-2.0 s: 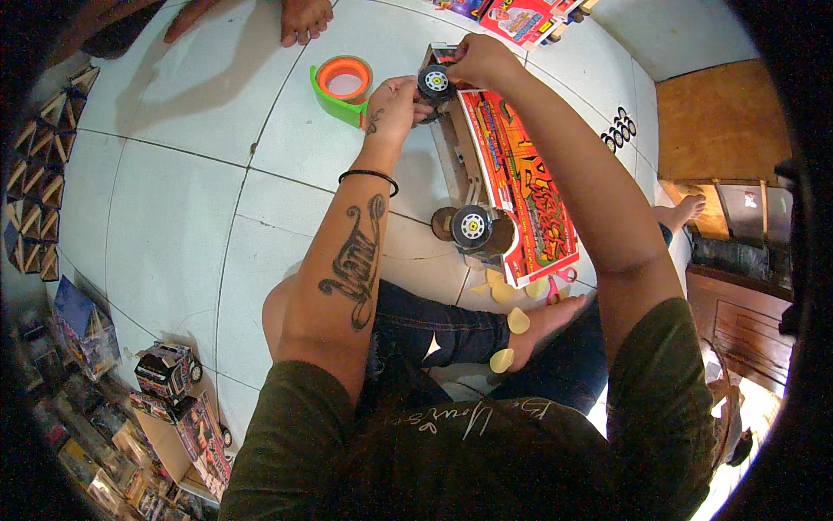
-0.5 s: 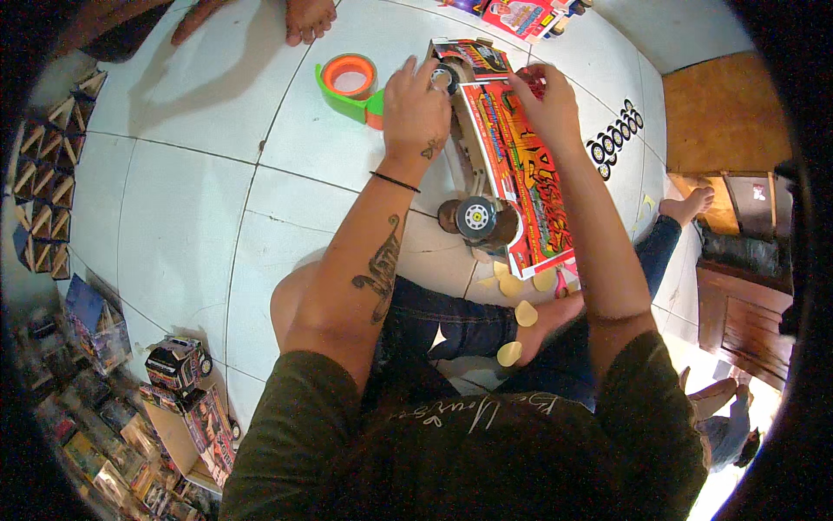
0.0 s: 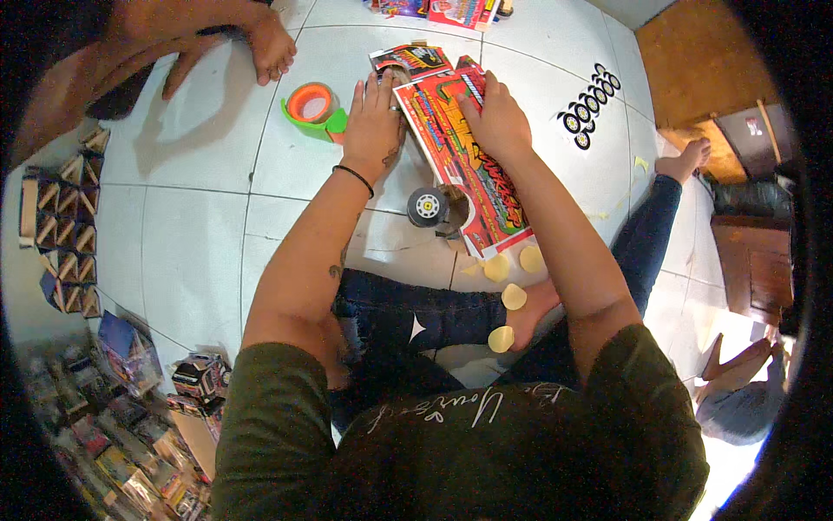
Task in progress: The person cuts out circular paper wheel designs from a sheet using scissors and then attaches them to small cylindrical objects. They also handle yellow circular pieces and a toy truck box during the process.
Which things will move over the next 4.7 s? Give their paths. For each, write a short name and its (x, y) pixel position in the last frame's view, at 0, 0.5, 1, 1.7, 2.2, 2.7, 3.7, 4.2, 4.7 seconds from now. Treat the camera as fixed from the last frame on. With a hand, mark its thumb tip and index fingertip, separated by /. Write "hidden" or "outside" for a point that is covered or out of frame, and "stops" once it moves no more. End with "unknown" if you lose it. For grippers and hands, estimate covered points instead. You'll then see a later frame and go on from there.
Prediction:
red toy truck with graffiti print: (456, 154) (451, 143) (452, 138) (392, 156) (385, 153) (402, 164) stops
round wheel sticker: hidden (542, 187) (542, 187) (542, 187) (553, 185) (556, 331) (521, 376) stops
left hand: (399, 118)/(397, 84) (378, 120)/(379, 72) (309, 182)/(300, 165) (355, 110)/(363, 132) (356, 112)/(363, 120) (527, 303)/(530, 297) (492, 373)/(493, 370) (495, 376)/(500, 373) (495, 374)/(503, 370)
right hand: (460, 97)/(493, 75) (415, 165)/(451, 110) (466, 82)/(469, 75) (482, 172)/(480, 160) (547, 186)/(551, 180) (554, 326)/(562, 317) (513, 369)/(519, 359) (516, 373)/(523, 362) (522, 375)/(530, 368)

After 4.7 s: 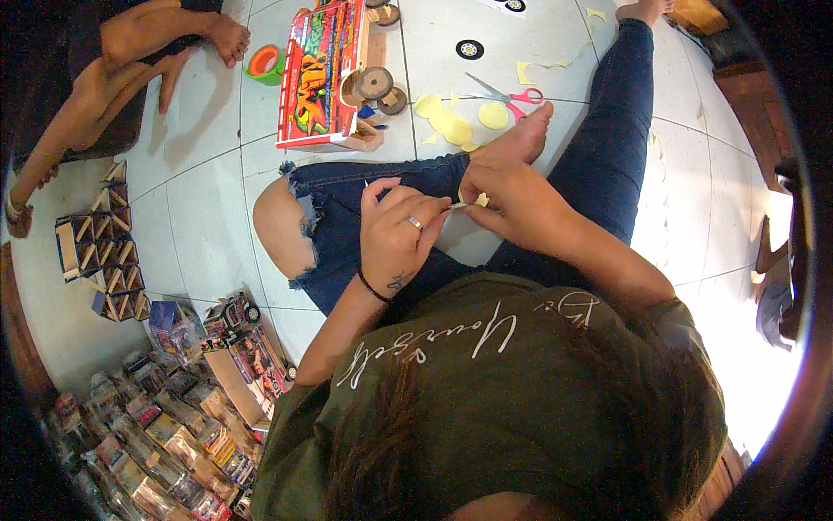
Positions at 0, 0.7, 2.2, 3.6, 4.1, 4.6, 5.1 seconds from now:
round wheel sticker: (458, 204) (461, 199) (458, 203) (393, 87) (379, 81) stops
left hand: (442, 214)/(445, 204) (441, 209)/(445, 198) (450, 210)/(450, 200) (381, 129)/(369, 116) (372, 122)/(354, 87) (381, 120)/(367, 92) (398, 125)/(371, 94)
right hand: (472, 210)/(475, 197) (476, 200)/(481, 185) (479, 203)/(482, 191) (410, 93)/(415, 102) (392, 77)/(408, 79) stops

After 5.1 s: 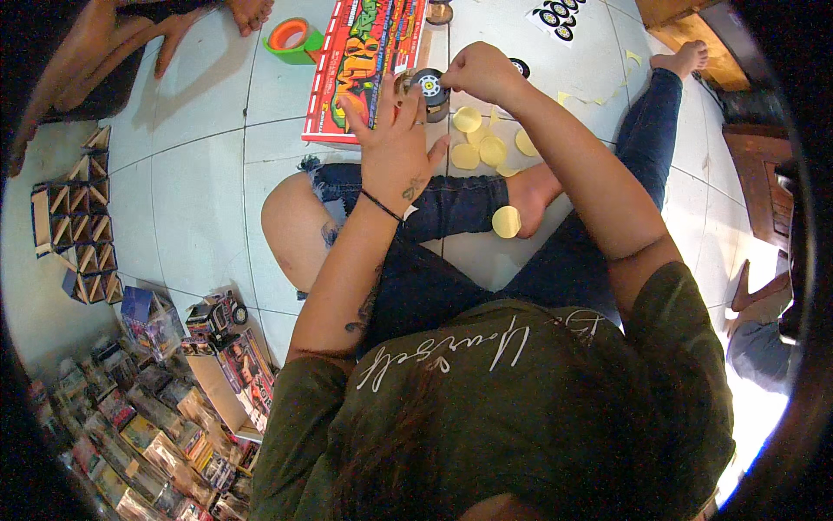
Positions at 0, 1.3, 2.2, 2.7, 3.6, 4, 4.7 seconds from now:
round wheel sticker: (519, 68) (515, 70) (512, 161) (500, 197) (510, 199) (511, 212) (522, 214)
left hand: (444, 137)/(421, 98) (459, 147)/(443, 87) (496, 151)/(505, 144) (491, 198)/(489, 187) (496, 211)/(494, 200) (494, 220)/(492, 211) (488, 215)/(498, 201)
right hand: (442, 84)/(459, 84) (513, 72)/(526, 62) (532, 182)/(537, 167) (507, 197)/(515, 186) (512, 198)/(525, 186) (510, 217)/(520, 205) (521, 216)/(530, 203)

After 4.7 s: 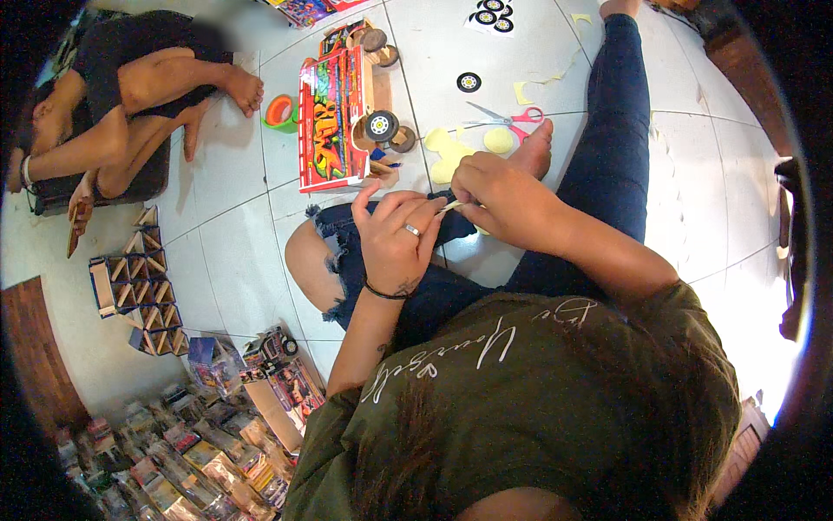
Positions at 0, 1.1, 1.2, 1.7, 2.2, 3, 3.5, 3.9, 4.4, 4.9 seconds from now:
round wheel sticker: (452, 206) (436, 183) (423, 174) (406, 119) (406, 49) stops
left hand: (436, 215)/(439, 201) (416, 173)/(415, 171) (401, 165)/(399, 164) (398, 128)/(398, 132) (347, 114)/(313, 99) (361, 122)/(329, 105) stops
right hand: (464, 208)/(466, 194) (483, 211)/(471, 196) (484, 208)/(472, 193) (407, 114)/(406, 128) (388, 40)/(404, 48) (386, 42)/(407, 43) (389, 40)/(408, 42) (388, 42)/(408, 40) (387, 43)/(405, 42) (391, 46)/(420, 40)

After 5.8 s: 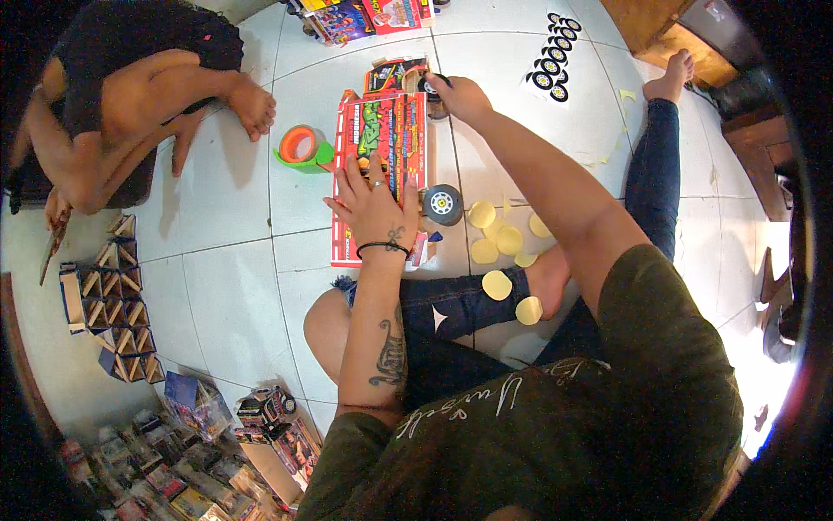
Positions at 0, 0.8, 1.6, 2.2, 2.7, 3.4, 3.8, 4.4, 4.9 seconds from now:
red toy truck with graffiti print: (383, 159) (413, 134) (293, 433) (343, 406) (349, 412) (349, 412) (344, 411) (316, 436) (306, 427)
dark patterned toy truck: (277, 440) (277, 440) (277, 440) (277, 440) (279, 414) (262, 414) (248, 410) stops
round wheel sticker: (442, 203) (454, 185) (343, 482) (387, 440) (392, 445) (392, 445) (390, 446) hidden hidden
round wheel sticker: (435, 85) (466, 73) (332, 356) (363, 341) (375, 345) (375, 345) (368, 345) (325, 375) (324, 373)
left hand: (409, 183)/(371, 156) (361, 101)/(359, 122) (246, 422)/(252, 425) (306, 411)/(312, 411) (248, 441)/(238, 438) (271, 436)/(251, 427) (332, 429)/(289, 424) (329, 442)/(302, 433) (320, 434)/(301, 421)
right hand: (429, 77)/(443, 95) (594, 191)/(589, 192) (553, 208)/(554, 200) (545, 233)/(542, 220) (556, 237)/(554, 226) (559, 236)/(558, 229) (557, 236)/(555, 229) (556, 243)/(555, 233) (555, 251)/(556, 241)

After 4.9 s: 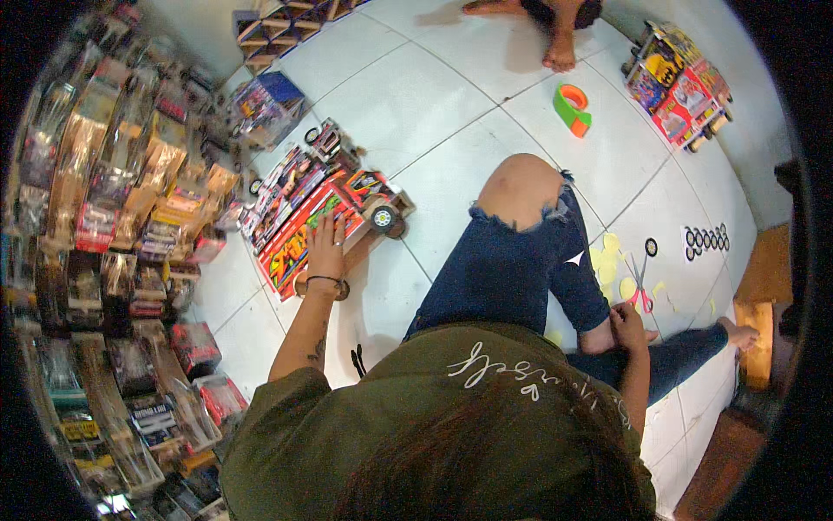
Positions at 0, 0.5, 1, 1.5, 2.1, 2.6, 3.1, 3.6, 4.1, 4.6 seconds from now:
red toy truck with graffiti print: (328, 228) (314, 200) stops
paper strip of printed wheels: hidden hidden (699, 236) (695, 239) (697, 224) (667, 198) (652, 229) (663, 226) (682, 282) (685, 285)
pink-handled scissors: (639, 285) (639, 285) (639, 285) (639, 285) (639, 285) (639, 285) (631, 283) (667, 296) (653, 311) (663, 299)
left hand: (335, 242)/(340, 216) (436, 222)/(434, 172) (617, 209)/(627, 170) (605, 207)/(612, 169) (605, 223)/(616, 192) (627, 221)/(627, 196) (645, 224)/(636, 219) (657, 205)/(656, 201) (672, 256)/(672, 249) (676, 264)/(674, 257)
right hand: (613, 312)/(616, 309) (628, 283)/(629, 282) (675, 239)/(679, 260) (681, 249)/(685, 258) (671, 226)/(677, 248) (655, 227)/(657, 227) (629, 304)/(643, 297) (657, 300)/(651, 304) (632, 343)/(629, 331) (640, 325)/(635, 317)

